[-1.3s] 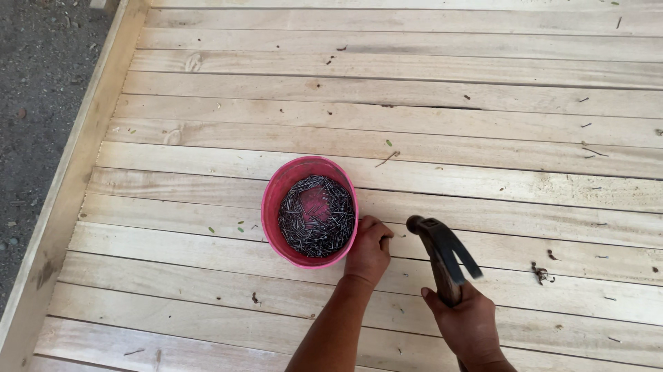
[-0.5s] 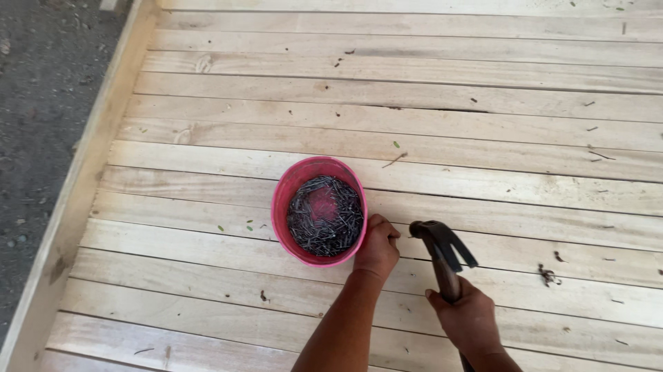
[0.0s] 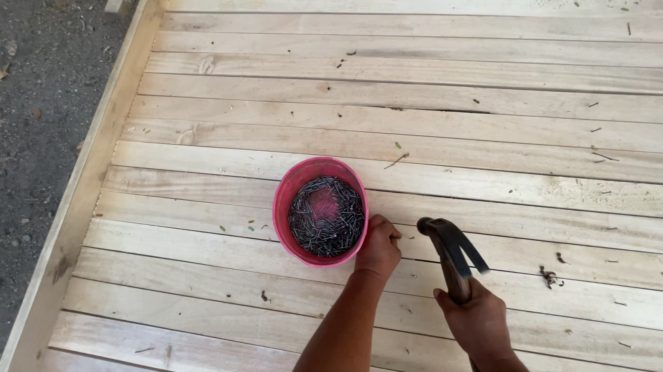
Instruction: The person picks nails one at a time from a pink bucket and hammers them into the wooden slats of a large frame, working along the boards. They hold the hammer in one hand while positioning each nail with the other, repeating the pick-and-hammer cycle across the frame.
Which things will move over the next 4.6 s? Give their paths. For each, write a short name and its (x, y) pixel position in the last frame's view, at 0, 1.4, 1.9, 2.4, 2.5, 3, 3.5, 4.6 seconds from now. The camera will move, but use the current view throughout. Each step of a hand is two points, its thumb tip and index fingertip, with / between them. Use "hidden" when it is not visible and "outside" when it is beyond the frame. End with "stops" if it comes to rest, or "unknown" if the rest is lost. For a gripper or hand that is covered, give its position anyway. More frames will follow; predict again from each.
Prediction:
claw hammer: (454, 263) (467, 251) (467, 251) (468, 252) (468, 252) (466, 254) (463, 259) (462, 259)
small steel nail: hidden hidden (343, 197) (339, 204) (340, 205) (416, 194) (407, 212) (414, 211)
left hand: (395, 236)/(398, 235) (353, 211)/(354, 204) (337, 197)/(336, 193) (340, 203)/(339, 198) (340, 204)/(337, 199) (413, 193)/(417, 185) (405, 208)/(408, 206) (414, 214)/(412, 211)
right hand: (437, 294)/(452, 301) (452, 276)/(462, 282) (452, 274)/(462, 277) (452, 275)/(462, 281) (453, 276)/(463, 279) (451, 278)/(462, 278) (449, 280)/(459, 280) (448, 282)/(457, 286)

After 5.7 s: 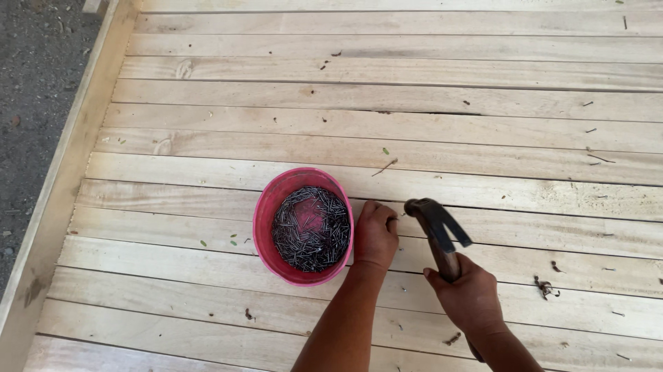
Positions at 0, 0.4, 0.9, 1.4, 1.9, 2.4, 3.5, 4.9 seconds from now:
left hand: (393, 219)/(395, 216) (391, 222)/(393, 219) (392, 219)/(393, 219) (391, 220)/(393, 219) (391, 220)/(392, 219) (399, 207)/(399, 199) (336, 207)/(334, 198) (380, 176)/(383, 160)
right hand: (427, 273)/(440, 279) (430, 272)/(442, 276) (433, 270)/(444, 279) (424, 266)/(437, 272) (426, 276)/(436, 280) (437, 259)/(447, 258) (437, 260)/(447, 262) (440, 263)/(452, 260)

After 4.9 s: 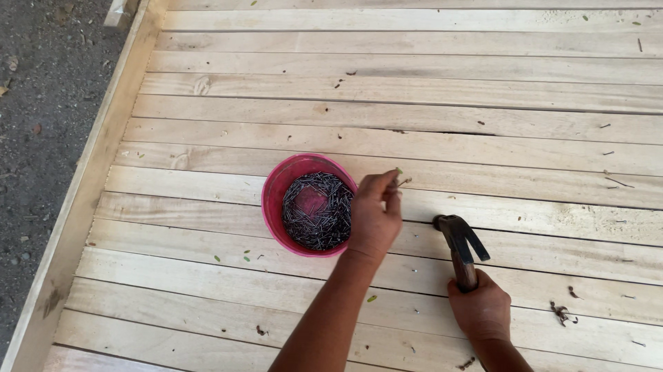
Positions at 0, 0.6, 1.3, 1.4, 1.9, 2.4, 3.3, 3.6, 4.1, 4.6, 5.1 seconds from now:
claw hammer: (462, 256) (460, 258) (458, 260) (458, 261) (458, 261) (463, 252) (455, 227) stops
small steel nail: (399, 180) (404, 202) (412, 201) (412, 201) (413, 204) (415, 205) (418, 204) (418, 204) (418, 204) hidden hidden
left hand: (391, 193)/(395, 177) (407, 202)/(406, 197) (411, 200)/(410, 199) (412, 200)/(410, 200) (414, 204)/(413, 202) (417, 208)/(415, 207) (395, 209)/(399, 206) (394, 211)/(399, 206) (395, 210)/(399, 207) (404, 209)/(404, 199) (350, 201)/(339, 187)
right hand: (451, 281)/(463, 277) (449, 282)/(459, 282) (448, 282)/(457, 287) (447, 285)/(456, 290) (447, 285)/(457, 292) (445, 280)/(458, 290) (435, 252)/(447, 256) (433, 251)/(446, 261) (434, 254)/(444, 263) (439, 255)/(451, 252) (443, 254)/(453, 254)

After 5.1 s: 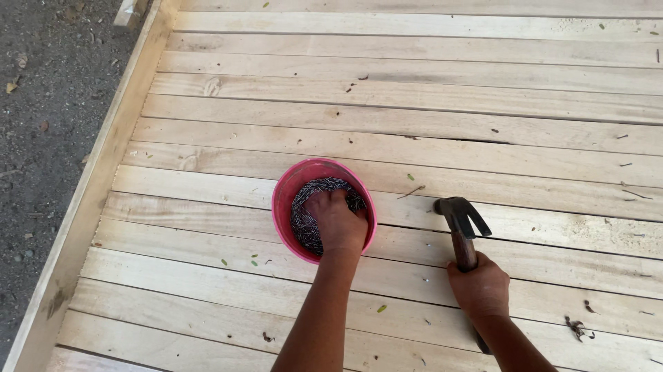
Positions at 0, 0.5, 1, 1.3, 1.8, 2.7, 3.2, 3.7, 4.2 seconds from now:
claw hammer: (462, 236) (462, 236) (461, 236) (461, 236) (461, 237) (470, 219) (468, 222) (472, 219) (457, 210)
small steel nail: hidden (351, 196) (349, 193) (344, 191) (342, 191) (423, 180) (428, 186) stops
left hand: (358, 206)/(347, 192) (350, 198)/(349, 194) (348, 191)/(348, 188) (344, 194)/(341, 175) (342, 195)/(341, 181) (424, 178)/(423, 175) (427, 188)/(427, 185) stops
right hand: (451, 263)/(460, 263) (451, 263)/(460, 264) (450, 263)/(460, 264) (449, 263)/(459, 263) (449, 263)/(459, 265) (452, 242)/(465, 252) (451, 246)/(464, 258) (451, 244)/(467, 257) (443, 239)/(456, 245)

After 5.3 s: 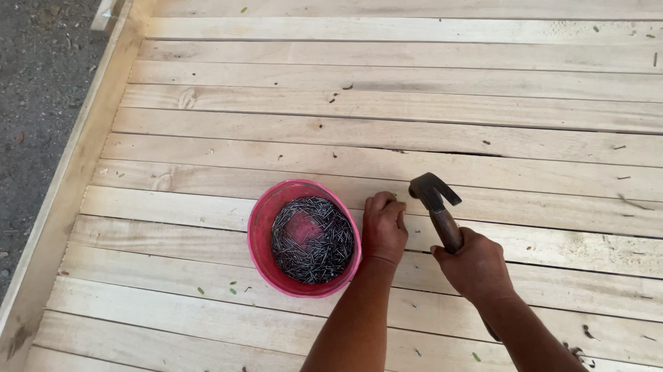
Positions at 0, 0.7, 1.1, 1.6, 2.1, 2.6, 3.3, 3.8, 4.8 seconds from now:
claw hammer: (441, 216) (447, 215) (462, 226) (464, 225) (464, 222) (465, 222) (464, 223) (463, 226) (463, 212)
small steel nail: hidden hidden hidden hidden hidden (325, 206) (329, 208) (339, 184) (414, 172)
left hand: (400, 212)/(405, 206) (399, 210)/(404, 206) (399, 214)/(405, 204) (363, 190)/(357, 179) (340, 219)/(333, 211) (324, 205)/(325, 203) (326, 210)/(331, 197) (339, 185)/(337, 172) (413, 173)/(412, 170)
right hand: (433, 251)/(450, 255) (436, 252)/(451, 254) (450, 254)/(461, 255) (452, 252)/(462, 252) (454, 252)/(462, 257) (454, 251)/(463, 253) (451, 251)/(463, 256) (447, 250)/(462, 258) (448, 236)/(463, 246)

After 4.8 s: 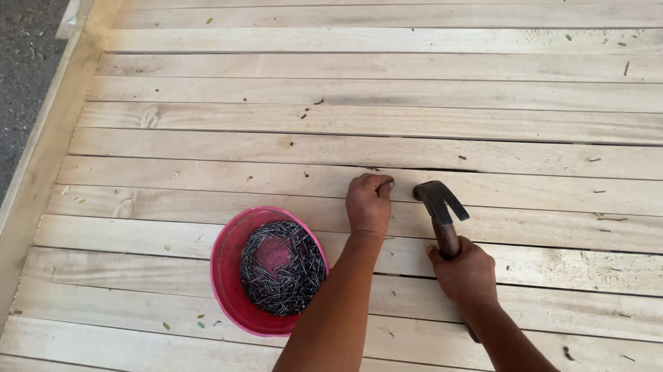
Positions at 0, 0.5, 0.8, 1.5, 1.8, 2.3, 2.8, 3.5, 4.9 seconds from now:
claw hammer: (442, 222) (440, 225) (439, 226) (423, 208) (432, 205) (432, 205) (431, 213) (435, 222) (444, 261)
left hand: (391, 184)/(390, 181) (393, 188)/(393, 184) (395, 186)/(392, 184) (390, 188)/(390, 186) (381, 193)/(384, 191) (380, 196)/(384, 194) (380, 197)/(384, 194) (382, 202)/(384, 194) (311, 250)/(309, 249)
right hand: (428, 248)/(443, 257) (427, 252)/(439, 261) (426, 252)/(439, 259) (414, 242)/(432, 251) (416, 232)/(434, 237) (416, 233)/(428, 240) (412, 238)/(423, 243) (420, 251)/(433, 263) (429, 295)/(439, 303)

